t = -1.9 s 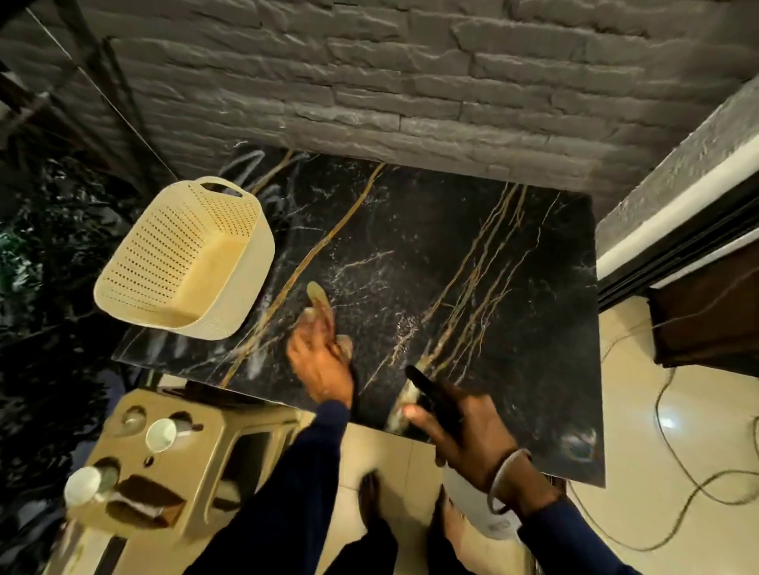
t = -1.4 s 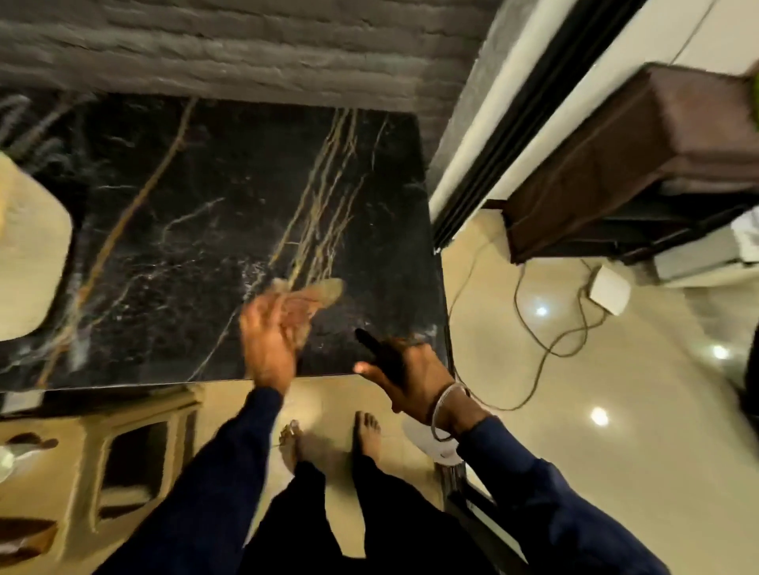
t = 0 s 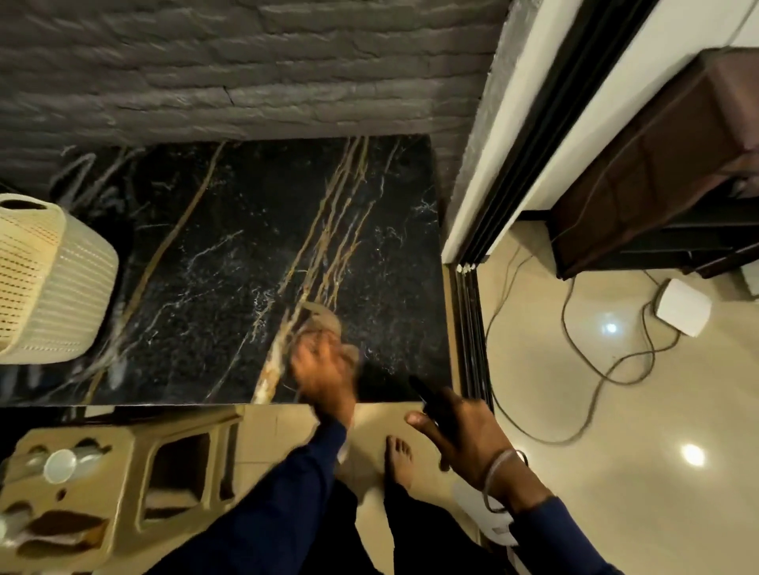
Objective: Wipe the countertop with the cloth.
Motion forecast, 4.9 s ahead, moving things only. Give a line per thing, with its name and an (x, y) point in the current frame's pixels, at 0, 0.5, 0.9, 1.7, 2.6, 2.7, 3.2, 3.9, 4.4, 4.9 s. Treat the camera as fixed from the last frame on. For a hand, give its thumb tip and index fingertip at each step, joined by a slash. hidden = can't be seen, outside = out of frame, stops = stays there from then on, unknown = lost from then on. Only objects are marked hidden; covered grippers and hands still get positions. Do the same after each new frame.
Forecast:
brown checked cloth: (323, 332) (210, 306) (274, 293) (399, 269) (441, 222) (461, 294) (367, 212) (228, 264) (233, 266) (201, 256)
white spray bottle with black trigger: (472, 474) (347, 355) (286, 322) (358, 306) (423, 297) (431, 284) (394, 269) (218, 250) (226, 253) (230, 257)
left hand: (341, 359)/(335, 341) (171, 308)/(175, 293) unknown
right hand: (415, 417)/(419, 395) (263, 310)/(266, 282) (199, 256)/(218, 245) (293, 217)/(319, 209) (405, 222)/(412, 234) (415, 211)/(423, 212) (354, 200)/(369, 200) (155, 215)/(179, 196) (160, 219)/(190, 199) (97, 229)/(145, 205)

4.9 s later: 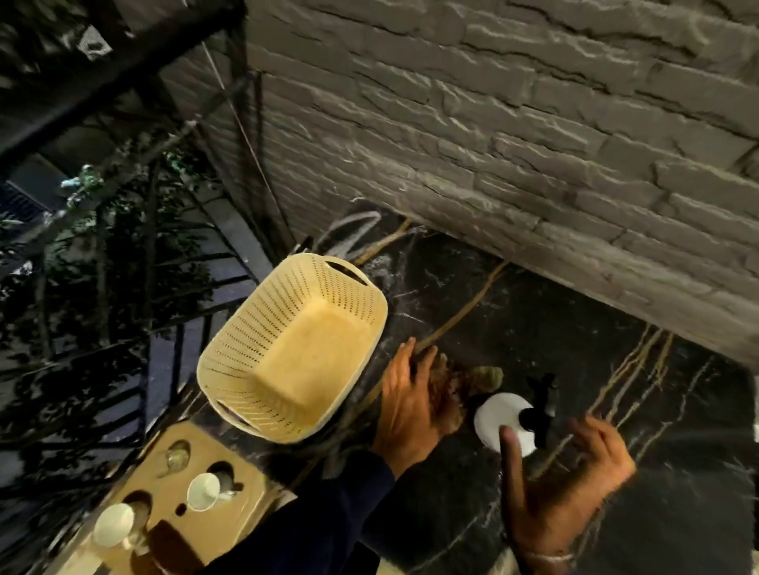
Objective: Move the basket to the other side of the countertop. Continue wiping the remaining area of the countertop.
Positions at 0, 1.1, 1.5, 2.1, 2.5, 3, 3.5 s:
brown checked cloth: (455, 385) (425, 399) (425, 399) (425, 399) (425, 399) (464, 394) (435, 378)
white spray bottle with black trigger: (512, 421) (512, 421) (512, 421) (512, 421) (512, 421) (509, 419) (492, 411)
cream perforated plastic basket: (294, 347) (465, 254) (650, 379) (669, 466) (706, 474) stops
left hand: (458, 402)/(434, 347) (397, 265)/(398, 252) (699, 316)/(689, 300) outside (640, 329)/(639, 312) (456, 450)/(478, 384) (429, 392)/(431, 387)
right hand: (504, 427)/(556, 419) (588, 281)/(607, 292) outside outside (643, 542)/(651, 535) (500, 425)/(549, 388) (493, 379)/(508, 348)

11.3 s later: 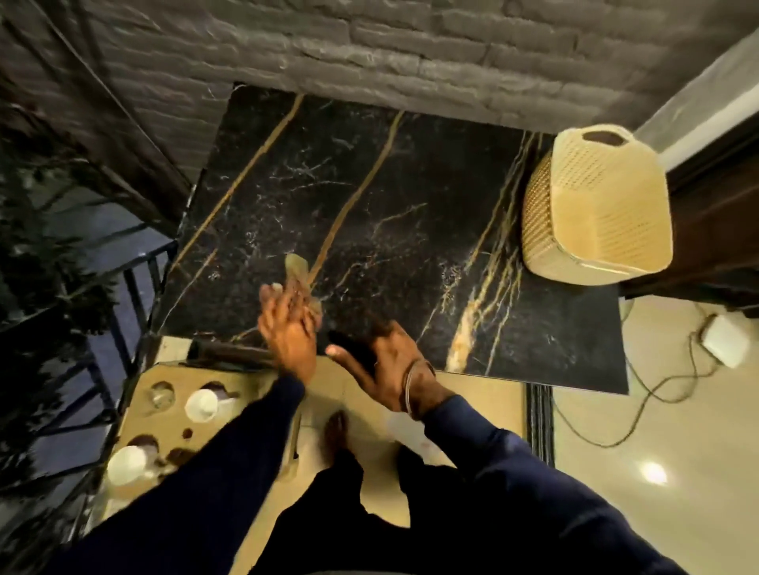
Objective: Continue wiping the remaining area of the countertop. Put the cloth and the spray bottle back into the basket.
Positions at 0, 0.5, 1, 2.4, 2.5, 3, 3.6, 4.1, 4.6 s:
brown checked cloth: hidden hidden (468, 314) (566, 116) (628, 120) (584, 208) (583, 201) (577, 195) (436, 163)
white spray bottle with black trigger: hidden hidden (584, 432) (614, 181) (662, 187) (615, 226) (601, 234) (601, 234) (486, 194)
cream perforated plastic basket: (598, 207) (598, 207) (598, 207) (598, 207) (598, 207) (598, 207) (598, 207) (586, 221) (456, 187)

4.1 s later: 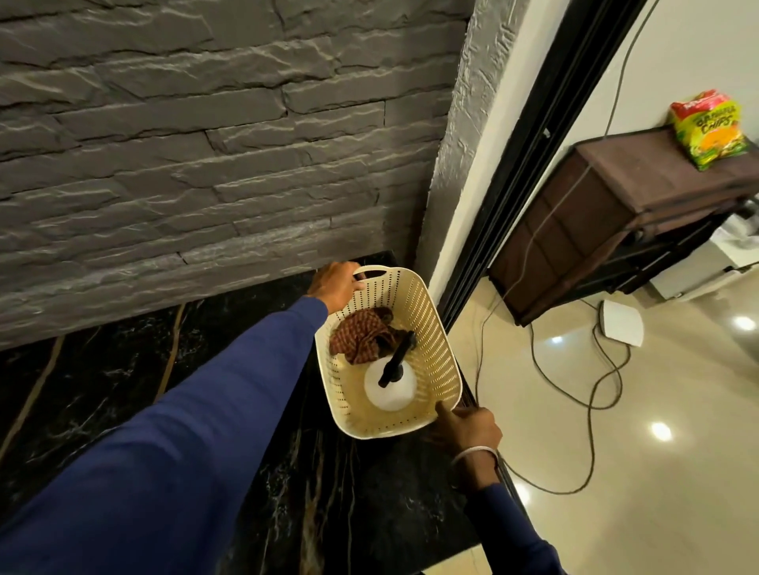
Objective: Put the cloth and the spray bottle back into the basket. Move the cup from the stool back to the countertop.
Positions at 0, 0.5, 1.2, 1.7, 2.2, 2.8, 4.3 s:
brown checked cloth: (364, 336) (191, 386) outside outside stops
white spray bottle with black trigger: (390, 379) (242, 411) outside outside stops
cream perforated plastic basket: (388, 353) (241, 382) (42, 532) (32, 515) (84, 503) stops
wooden napkin holder: outside outside outside outside outside outside (194, 329)
white cup: outside outside outside outside outside outside (267, 297)
left hand: (363, 284)/(359, 282) (139, 345)/(134, 348) outside outside outside outside (155, 347)/(157, 313)
right hand: (429, 397)/(437, 420) (291, 405)/(305, 408) outside outside outside outside (267, 315)/(256, 272)

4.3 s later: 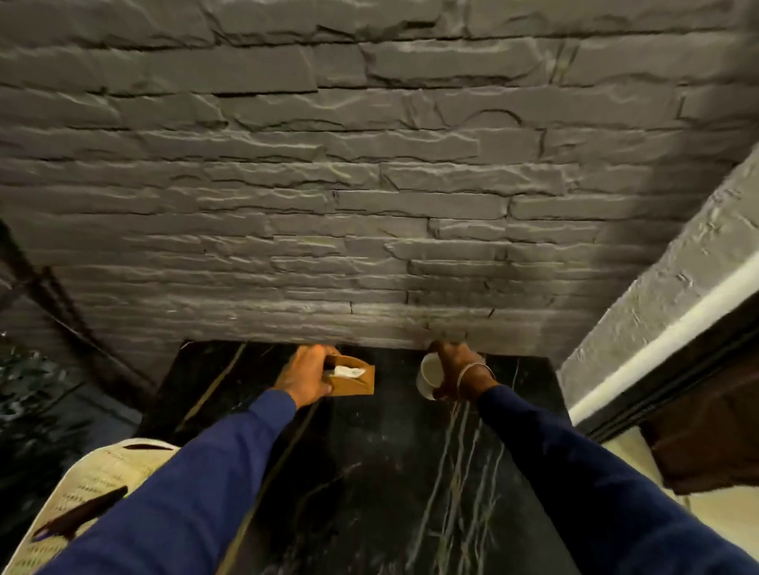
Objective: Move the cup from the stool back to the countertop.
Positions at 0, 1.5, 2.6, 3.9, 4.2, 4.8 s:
wooden napkin holder: (347, 377) (329, 362) hidden (321, 364) stops
white cup: (433, 375) (393, 355) hidden hidden (393, 355) (393, 355)
white cup: hidden hidden outside (170, 455) (395, 383) (435, 368)
small clear glass: hidden hidden outside (318, 400) (483, 377) (487, 374)
left hand: (331, 390)/(338, 358) (287, 385)/(289, 334) outside (176, 524)/(154, 457) (415, 417)/(394, 365) (446, 386)/(437, 352)
right hand: (435, 396)/(433, 349) (330, 373)/(346, 350) outside (278, 447)/(303, 397) (478, 395)/(489, 356) (488, 377)/(494, 351)

